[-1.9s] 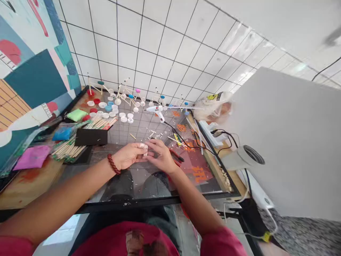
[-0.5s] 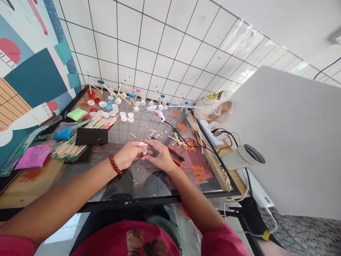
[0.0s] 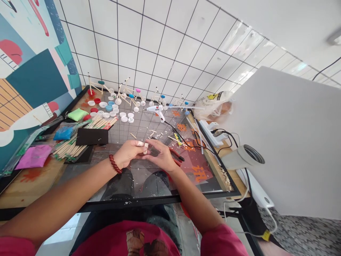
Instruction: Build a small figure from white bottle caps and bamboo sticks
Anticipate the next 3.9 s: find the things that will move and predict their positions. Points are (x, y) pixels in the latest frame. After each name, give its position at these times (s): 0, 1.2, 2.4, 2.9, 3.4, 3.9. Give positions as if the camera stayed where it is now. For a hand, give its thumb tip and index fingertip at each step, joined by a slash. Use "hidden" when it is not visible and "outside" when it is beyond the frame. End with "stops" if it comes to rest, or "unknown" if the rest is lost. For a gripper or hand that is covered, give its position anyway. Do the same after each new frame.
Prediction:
bunch of short bamboo sticks: (145, 149) (127, 130) (141, 144) (142, 145) (144, 148) (144, 145)
short bamboo stick: (134, 136) (139, 129) hidden hidden hidden hidden
left hand: (152, 149)/(148, 148) (133, 130)/(131, 130) (147, 142)/(144, 143) (147, 144)/(145, 144) (148, 145)/(145, 145) (148, 148)/(146, 145)
right hand: (143, 158)/(144, 141) (138, 130)/(138, 133) (141, 149)/(139, 137) (139, 153)/(139, 135) (141, 154)/(138, 141) (141, 153)/(138, 141)

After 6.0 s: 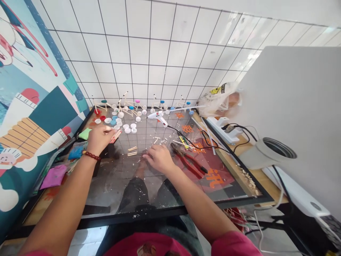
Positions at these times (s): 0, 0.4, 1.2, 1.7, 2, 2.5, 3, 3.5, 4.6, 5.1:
white bottle cap: hidden hidden hidden hidden hidden (123, 115) (123, 115) (133, 119) (132, 134) (147, 146)
white bottle cap with green logo: hidden hidden hidden (133, 133) (136, 141) stops
right hand: (145, 155)/(149, 156) (146, 153)/(149, 155) (146, 152)/(149, 154) (146, 154)/(149, 155) (147, 153)/(150, 154) (147, 152)/(150, 154) (147, 153)/(149, 154) (146, 153)/(149, 154) (148, 154)/(149, 153) (143, 153)/(146, 144)

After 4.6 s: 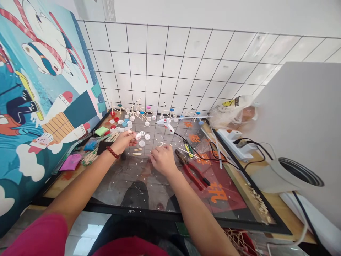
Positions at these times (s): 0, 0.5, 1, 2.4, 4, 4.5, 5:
white hot glue gun: (166, 123) (166, 123) (166, 123) (166, 123) (165, 122) (175, 123) (173, 134)
white bottle cap: (139, 136) (150, 148) (151, 153) (152, 152) (152, 151) (152, 151) (154, 146)
left hand: (137, 135)/(137, 136) (150, 146)/(150, 147) (138, 149)/(137, 150) (139, 140)/(139, 139) (135, 146)/(135, 149) (139, 144)/(140, 147) (154, 147)/(154, 145)
right hand: (150, 155)/(152, 155) (146, 153)/(150, 146) (150, 156)/(151, 152) (154, 153)/(152, 150) (164, 125)/(168, 125) (172, 128)/(175, 127) (171, 138)/(172, 136)

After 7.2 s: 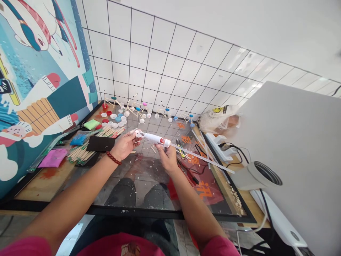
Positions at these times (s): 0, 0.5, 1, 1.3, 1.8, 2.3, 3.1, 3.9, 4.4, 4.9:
white hot glue gun: (158, 140) (161, 138) (160, 139) (166, 135) (164, 132) (159, 125) stops
white bottle cap: (139, 133) (127, 126) (115, 123) (121, 123) (122, 124) (122, 125) (117, 124) (141, 136) (144, 138) (144, 139)
left hand: (137, 133)/(140, 131) (128, 128)/(126, 124) (118, 122)/(116, 122) (123, 125)/(120, 121) (125, 125)/(123, 123) (126, 125)/(123, 124) (119, 122)/(116, 121) (141, 137)/(142, 134) (143, 139)/(144, 137) (145, 144)/(145, 136)
right hand: (157, 145)/(157, 142) (159, 143)/(160, 139) (158, 144)/(160, 140) (165, 140)/(167, 137) (163, 136)/(164, 132) (159, 131)/(160, 128) (128, 143)/(128, 144) (149, 141)/(145, 138) stops

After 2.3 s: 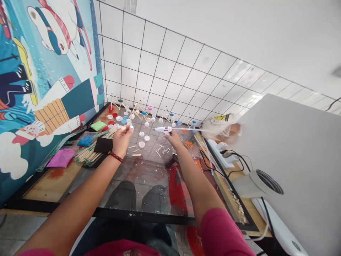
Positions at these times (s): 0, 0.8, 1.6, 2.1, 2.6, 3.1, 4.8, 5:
white bottle cap: (131, 128) (126, 127) (150, 140) (153, 143) (153, 143) (152, 144) hidden (143, 147)
left hand: (134, 129)/(132, 127) (128, 125)/(125, 124) (149, 141)/(149, 138) (151, 143)/(151, 141) (153, 148)/(152, 140) (153, 147)/(151, 143) unknown
right hand: (164, 135)/(165, 132) (134, 146)/(134, 148) (157, 145)/(153, 143) (157, 146)/(153, 144) (155, 147)/(152, 145) (156, 147)/(152, 145) (163, 139)/(170, 135) (162, 137)/(168, 133)

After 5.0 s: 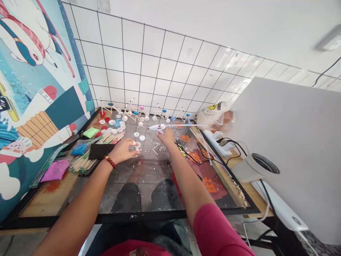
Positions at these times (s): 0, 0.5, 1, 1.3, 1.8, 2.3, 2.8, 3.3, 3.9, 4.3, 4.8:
white hot glue gun: (158, 128) (158, 128) (157, 128) (157, 127) (165, 138) (161, 142) (160, 142) (160, 142) (162, 141) (167, 138) (159, 143)
white bottle cap with green logo: (138, 144) (137, 144) (137, 134) (136, 132) (139, 132) (141, 132) (141, 132) (142, 133) (138, 131) (136, 132) (141, 135)
left hand: (138, 151)/(138, 147) (141, 144)/(137, 141) (137, 132)/(139, 132) (134, 132)/(136, 130) (137, 133)/(139, 128) (140, 134)/(140, 127) (141, 133)/(141, 128) (142, 134)/(142, 128) (140, 132)/(138, 129) (140, 136)/(133, 123) (145, 138)/(142, 124)
right hand: (157, 135)/(163, 130) (158, 134)/(161, 131) (158, 134)/(159, 131) (155, 132)/(158, 129) (162, 141)/(161, 137) (160, 147)/(159, 142) (159, 147)/(158, 142) (158, 147)/(158, 142) (160, 146)/(160, 141) (164, 144)/(164, 139) (159, 147)/(157, 143)

